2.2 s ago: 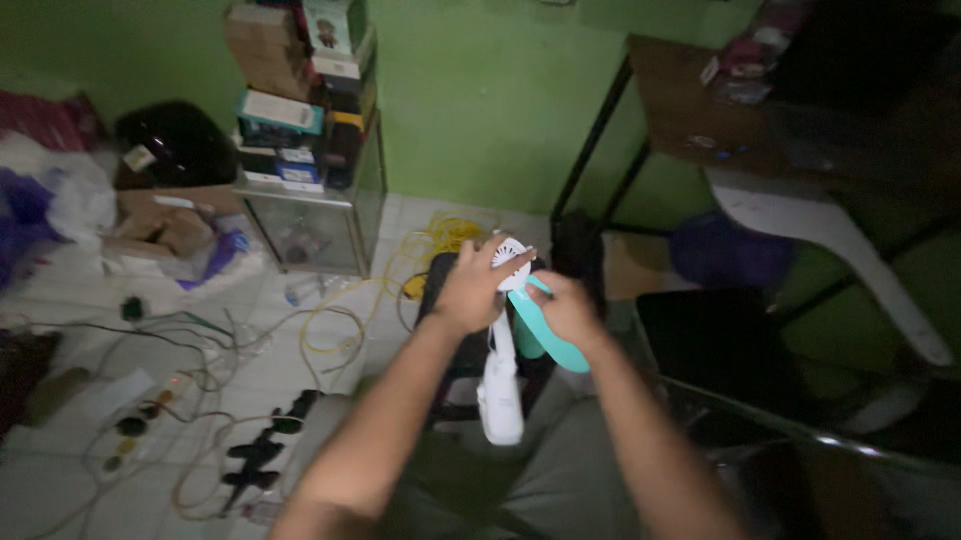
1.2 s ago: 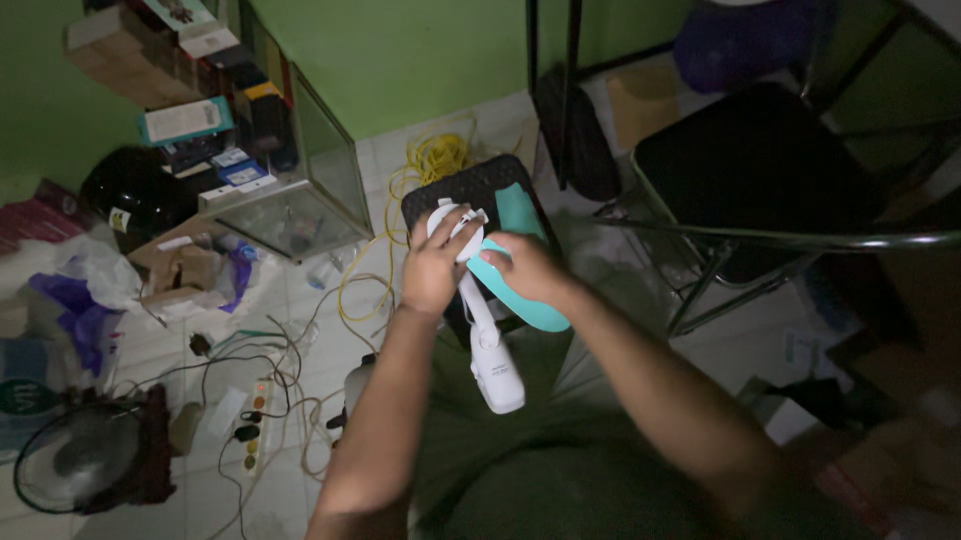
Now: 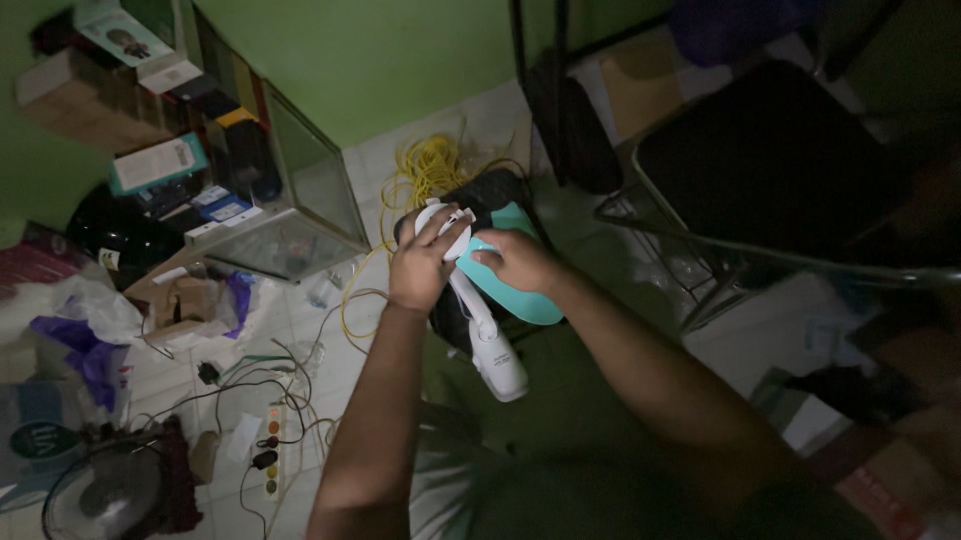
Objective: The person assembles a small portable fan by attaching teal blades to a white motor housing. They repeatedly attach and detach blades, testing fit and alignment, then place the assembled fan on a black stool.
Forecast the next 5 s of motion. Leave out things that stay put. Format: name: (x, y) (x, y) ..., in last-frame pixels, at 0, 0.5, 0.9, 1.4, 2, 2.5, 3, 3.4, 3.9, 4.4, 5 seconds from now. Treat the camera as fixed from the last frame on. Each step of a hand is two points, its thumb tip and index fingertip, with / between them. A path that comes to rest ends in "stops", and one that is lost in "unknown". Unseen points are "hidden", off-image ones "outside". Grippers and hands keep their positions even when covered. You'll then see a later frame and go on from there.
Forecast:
white clip fan body with teal motor: (470, 297) (440, 259) (434, 249) (418, 252) (387, 279) (386, 314) (394, 285) (412, 258) (419, 256) (428, 257) (422, 246)
single teal fan blade: (510, 289) (534, 283) (540, 242) (539, 241) hidden hidden hidden hidden hidden hidden hidden
left hand: (450, 260)/(470, 219) (424, 244)/(431, 200) (425, 254)/(432, 207) (428, 257)/(429, 212) (427, 258)/(419, 218) (420, 264)/(381, 231) (412, 251)/(372, 222) (442, 285)/(430, 265) (454, 304)/(435, 277) (456, 303)/(439, 276) (449, 293)/(434, 271)
right hand: (473, 257)/(471, 243) (513, 240)/(510, 229) (532, 204)/(530, 173) (535, 215)/(533, 185) (501, 301)/(492, 292) (465, 348)/(458, 303) (450, 320)/(449, 303) (451, 290)/(453, 275) (458, 288)/(461, 274) (483, 283)/(484, 266) (524, 255)/(535, 225)

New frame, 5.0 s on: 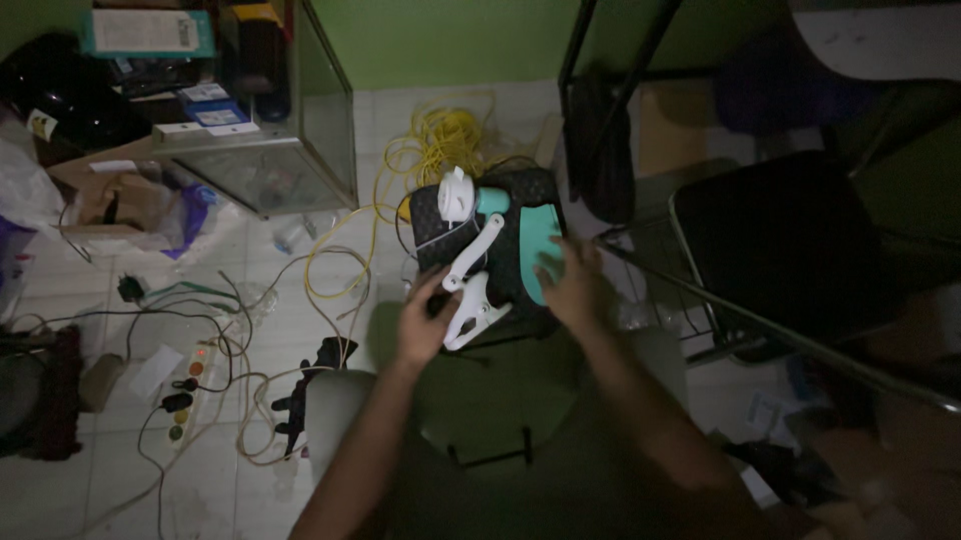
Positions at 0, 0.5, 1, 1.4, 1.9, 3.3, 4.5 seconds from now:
white clip fan body with teal motor: (473, 255) (482, 214) stops
stack of teal fan blades: (539, 251) (544, 249) (533, 235) (499, 249) (497, 244) stops
left hand: (462, 298)/(451, 270) (468, 275)/(467, 259) (507, 261)/(485, 230) (485, 252)/(496, 242) (475, 253)/(486, 240) (484, 260)/(468, 227) (481, 254)/(472, 235)
right hand: (542, 274)/(561, 246) (536, 262)/(570, 235) (530, 250)/(533, 232) (494, 271)/(518, 239) (501, 261)/(519, 239) (533, 239)/(537, 233) (519, 248)/(518, 238)

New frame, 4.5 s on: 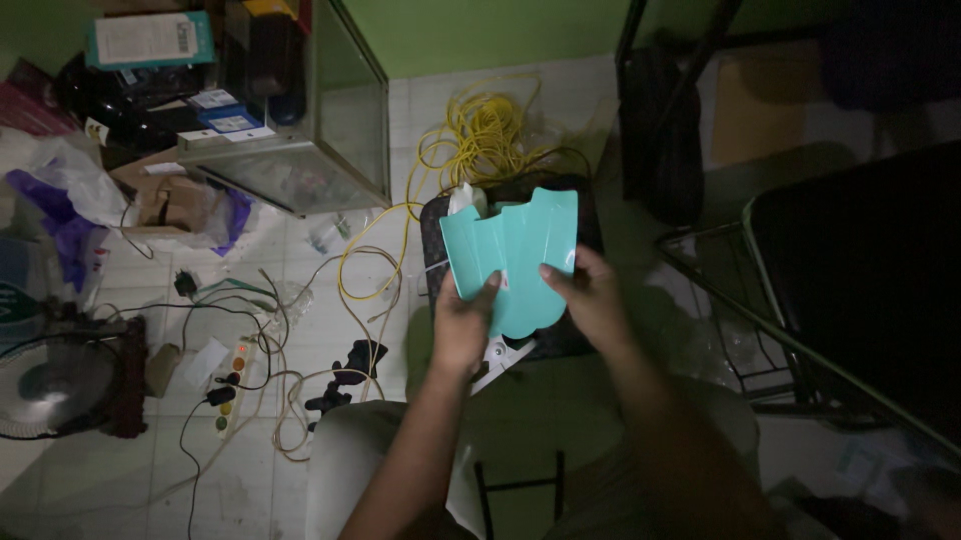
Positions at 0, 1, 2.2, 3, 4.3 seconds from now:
stack of teal fan blades: (514, 262) (520, 259) (516, 266) (580, 260) (559, 265)
left hand: (496, 278)/(488, 253) (495, 280)/(493, 268) (517, 270)/(518, 256) (480, 267)/(445, 247) (478, 295)/(451, 274)
right hand: (543, 270)/(545, 254) (542, 270)/(546, 246) (523, 286)/(523, 257) (581, 266)/(600, 243) (589, 262)/(628, 225)

